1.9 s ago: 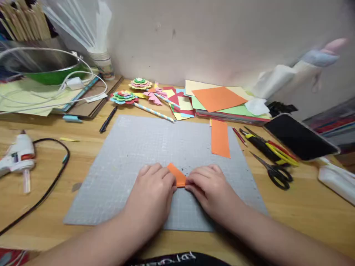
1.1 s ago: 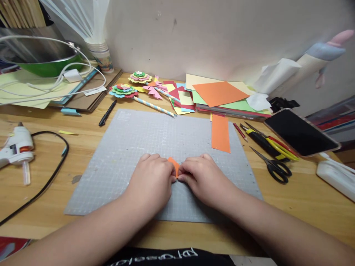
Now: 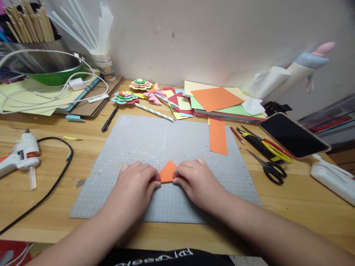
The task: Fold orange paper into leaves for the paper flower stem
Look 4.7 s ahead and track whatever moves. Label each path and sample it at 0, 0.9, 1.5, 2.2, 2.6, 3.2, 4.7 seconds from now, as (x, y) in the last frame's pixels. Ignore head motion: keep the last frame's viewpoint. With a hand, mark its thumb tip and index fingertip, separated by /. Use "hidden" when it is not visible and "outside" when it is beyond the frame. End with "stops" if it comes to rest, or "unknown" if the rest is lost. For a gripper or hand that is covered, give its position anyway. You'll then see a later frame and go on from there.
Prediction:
pleated orange paper: (168, 174) (171, 174) (171, 173) (170, 172) (170, 171) (171, 173) (178, 157)
left hand: (158, 181)/(159, 184) (155, 180)/(157, 184) (154, 176)/(156, 179) (168, 195)/(169, 189) (166, 193)/(166, 192) (154, 193)/(164, 179) (173, 164)/(175, 168)
right hand: (174, 178)/(176, 181) (185, 178)/(190, 179) (186, 177)/(191, 175) (181, 178)/(170, 170) (182, 198)/(177, 175) (191, 195)/(183, 174) (198, 174)/(195, 159)

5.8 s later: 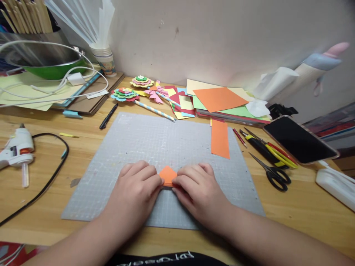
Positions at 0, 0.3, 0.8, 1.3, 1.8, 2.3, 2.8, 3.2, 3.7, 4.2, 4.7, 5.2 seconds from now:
left hand: (161, 181)/(157, 192) (164, 188)/(162, 191) (164, 185)/(161, 190) (164, 184)/(161, 187) (163, 185)/(162, 188) (164, 184)/(162, 187) (158, 187)/(157, 191) (155, 186)/(154, 191) (155, 184)/(153, 188) (161, 185)/(160, 188) (161, 185)/(160, 187) (162, 182)/(158, 185)
right hand: (177, 184)/(175, 188) (175, 185)/(176, 192) (175, 186)/(175, 191) (175, 183)/(176, 189) (183, 185)/(185, 193) (183, 185)/(182, 188) (173, 184)/(173, 191) (173, 184)/(173, 190) (173, 183)/(173, 188) (179, 186)/(178, 192) (184, 189)/(181, 192) (180, 183)/(180, 188)

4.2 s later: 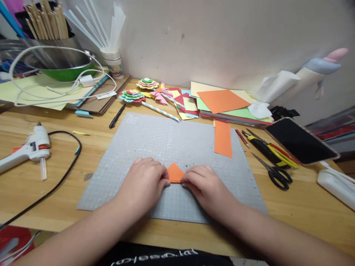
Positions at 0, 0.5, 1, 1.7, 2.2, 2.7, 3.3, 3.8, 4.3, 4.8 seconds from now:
pleated orange paper: (175, 175) (176, 175) (175, 174) (171, 171) (173, 173) (175, 174) (172, 174) (174, 173) (180, 159) (169, 161)
left hand: (168, 180)/(167, 183) (168, 180)/(166, 182) (169, 177)/(165, 180) (168, 174)/(160, 173) (170, 176)/(162, 176) (167, 170)/(170, 169) (143, 170)/(144, 170) (170, 180)/(170, 184) (179, 164)/(182, 164) (188, 193)/(186, 193)
right hand: (185, 182)/(184, 186) (189, 184)/(187, 187) (186, 178)/(186, 184) (180, 184)/(169, 179) (190, 201)/(177, 184) (191, 205)/(176, 184) (189, 203)/(175, 187) (190, 202)/(177, 186) (192, 182)/(188, 172) (189, 170)/(187, 168)

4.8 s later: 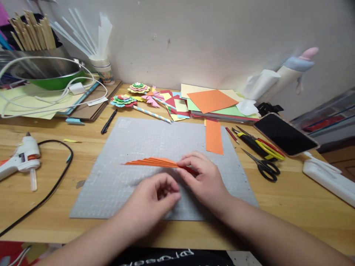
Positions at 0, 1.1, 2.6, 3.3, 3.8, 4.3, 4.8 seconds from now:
pleated orange paper: (161, 163) (166, 178) stops
left hand: (179, 193)/(178, 193) (164, 186)/(161, 191) (162, 183)/(161, 189) (162, 182)/(161, 188) (154, 190)/(154, 194) (154, 186)/(152, 191) (160, 185)/(158, 190)
right hand: (180, 170)/(178, 169) (171, 185)/(170, 190) (177, 182)/(178, 186) (173, 184)/(173, 188) stops

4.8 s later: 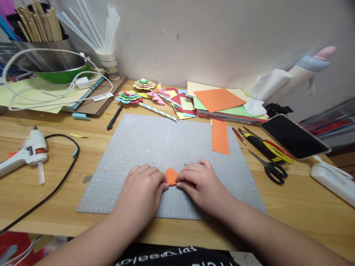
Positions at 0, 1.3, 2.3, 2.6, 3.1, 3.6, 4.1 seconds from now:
pleated orange paper: (171, 178) (171, 176) (171, 176) (173, 177) (172, 178) (171, 177) (183, 155)
left hand: (166, 183)/(163, 188) (164, 178)/(160, 181) (162, 190)/(165, 190) (173, 194)/(170, 187) (155, 192)/(162, 179) (149, 187)/(155, 168) (175, 168)/(172, 170)
right hand: (179, 182)/(179, 185) (179, 177)/(181, 179) (191, 199)/(178, 179) (195, 196)/(182, 180) (197, 195)/(182, 180) (195, 195)/(185, 189) (212, 179)/(207, 169)

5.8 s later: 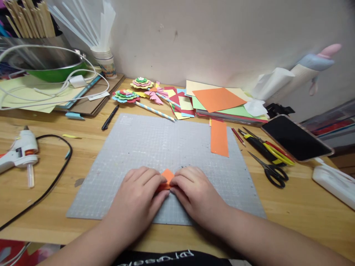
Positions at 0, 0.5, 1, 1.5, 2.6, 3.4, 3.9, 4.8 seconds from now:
left hand: (165, 188)/(164, 189) (162, 184)/(161, 188) (161, 189)/(160, 195) (163, 189)/(162, 196) (164, 185)/(160, 190) (165, 186)/(160, 190) (156, 187)/(152, 191) (159, 184)/(150, 186)
right hand: (174, 186)/(172, 190) (174, 183)/(173, 189) (174, 190)/(173, 196) (171, 189)/(172, 194) (177, 185)/(183, 188) (172, 188)/(174, 193) (172, 187)/(172, 192) (172, 186)/(174, 189)

